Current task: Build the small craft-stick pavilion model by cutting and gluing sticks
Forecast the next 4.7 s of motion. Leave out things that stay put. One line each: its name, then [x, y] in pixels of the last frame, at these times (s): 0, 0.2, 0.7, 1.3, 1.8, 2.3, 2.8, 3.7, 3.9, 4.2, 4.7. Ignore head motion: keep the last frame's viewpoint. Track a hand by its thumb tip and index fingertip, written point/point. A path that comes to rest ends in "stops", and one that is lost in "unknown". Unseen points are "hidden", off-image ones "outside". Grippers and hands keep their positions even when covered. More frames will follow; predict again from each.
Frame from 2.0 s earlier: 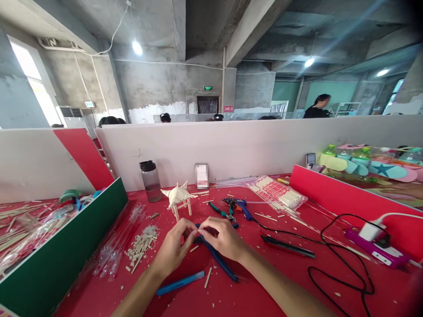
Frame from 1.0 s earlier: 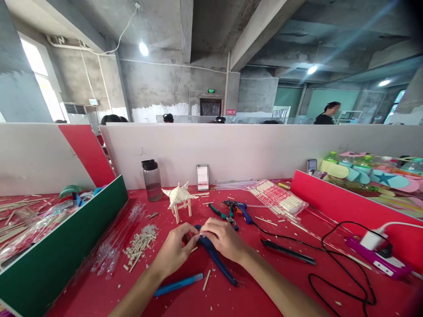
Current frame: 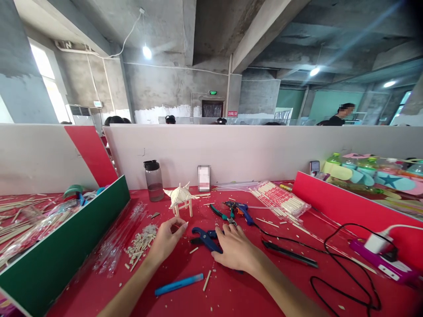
dark blue cutting pliers: [211, 243] [211, 234] [201, 235] [200, 235] [199, 235] [200, 233] [200, 239] stops
left hand: [189, 223]/[186, 230] [186, 219]/[184, 226] [187, 218]/[185, 225] [186, 219]/[183, 228] [186, 219]/[182, 227] [184, 220]/[181, 219] [179, 232]/[188, 229] [183, 233]/[186, 231] [182, 233]/[185, 231] stops
right hand: [213, 252]/[216, 230] [213, 240]/[216, 229] [203, 234]/[207, 245] [202, 237]/[204, 243] [202, 236]/[203, 242] [204, 235]/[203, 239] [207, 244]/[206, 247] [209, 245]/[204, 243] stops

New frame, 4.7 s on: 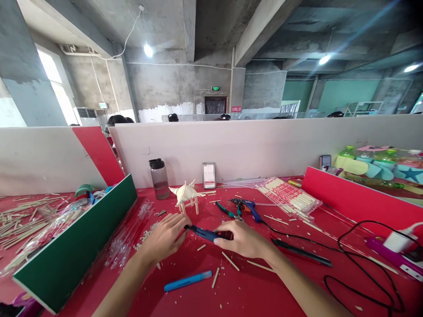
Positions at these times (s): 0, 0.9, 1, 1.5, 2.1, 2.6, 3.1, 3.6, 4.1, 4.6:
right hand: [216, 241]/[211, 239] [216, 241]/[211, 238] [216, 242]/[211, 238] [216, 242]/[212, 238] [216, 241]/[212, 238] [215, 241]/[212, 239] [215, 241]/[212, 240] [214, 237]/[211, 235] [213, 234]/[222, 238] [209, 234]/[221, 236]

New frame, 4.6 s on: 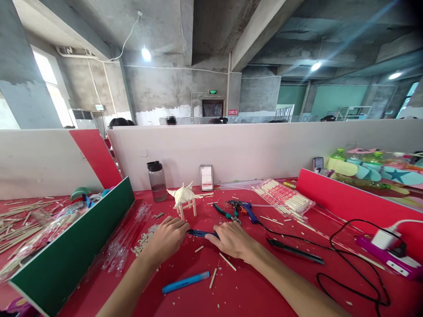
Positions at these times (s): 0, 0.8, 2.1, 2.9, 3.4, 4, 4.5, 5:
left hand: [185, 231]/[187, 235] [185, 231]/[186, 234] [180, 237]/[183, 241] [186, 229]/[186, 233] [194, 231]/[193, 230] [202, 235]/[196, 234] stops
right hand: [207, 235]/[219, 238] [207, 234]/[219, 239] [203, 242]/[215, 235] [202, 240]/[210, 230] [201, 240]/[200, 231] [205, 234]/[202, 237] stops

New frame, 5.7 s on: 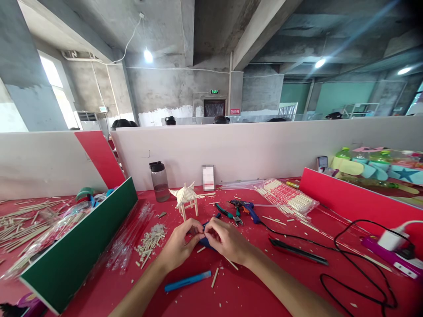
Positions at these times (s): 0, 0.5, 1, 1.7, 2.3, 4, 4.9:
left hand: [202, 234]/[202, 233] [202, 232]/[202, 233] [201, 231]/[201, 231] [203, 233]/[200, 232] [166, 228]/[170, 225] unknown

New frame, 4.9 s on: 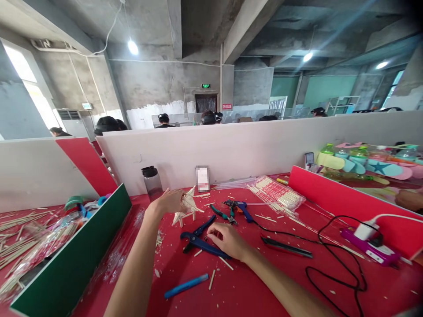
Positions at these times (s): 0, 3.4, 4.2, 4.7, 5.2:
left hand: [187, 211]/[186, 202] [196, 205]/[190, 203] [195, 205]/[190, 203] unknown
right hand: [211, 236]/[208, 239] [221, 233]/[223, 234] [222, 229]/[221, 233] [225, 223]/[225, 225] [224, 236]/[211, 226]

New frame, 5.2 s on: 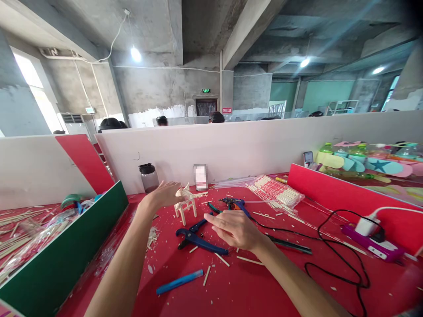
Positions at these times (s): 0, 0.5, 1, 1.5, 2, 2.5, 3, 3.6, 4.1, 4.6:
blue hot glue gun: [240, 204] [240, 204] [240, 204] [240, 204] [240, 204] [240, 204] [239, 203] [239, 187] [228, 197] [225, 209]
left hand: [186, 198]/[184, 189] [215, 216]/[221, 219] [211, 212]/[208, 213] [213, 213]/[206, 215] [193, 199]/[192, 202] unknown
right hand: [217, 228]/[204, 216] [221, 224]/[209, 215] [218, 226]/[206, 213] [223, 233]/[208, 215] [214, 218]/[209, 210] [231, 198]/[231, 197] [240, 204]/[244, 207] [239, 193]/[239, 193] [225, 207]/[224, 206] [220, 212]/[219, 212]

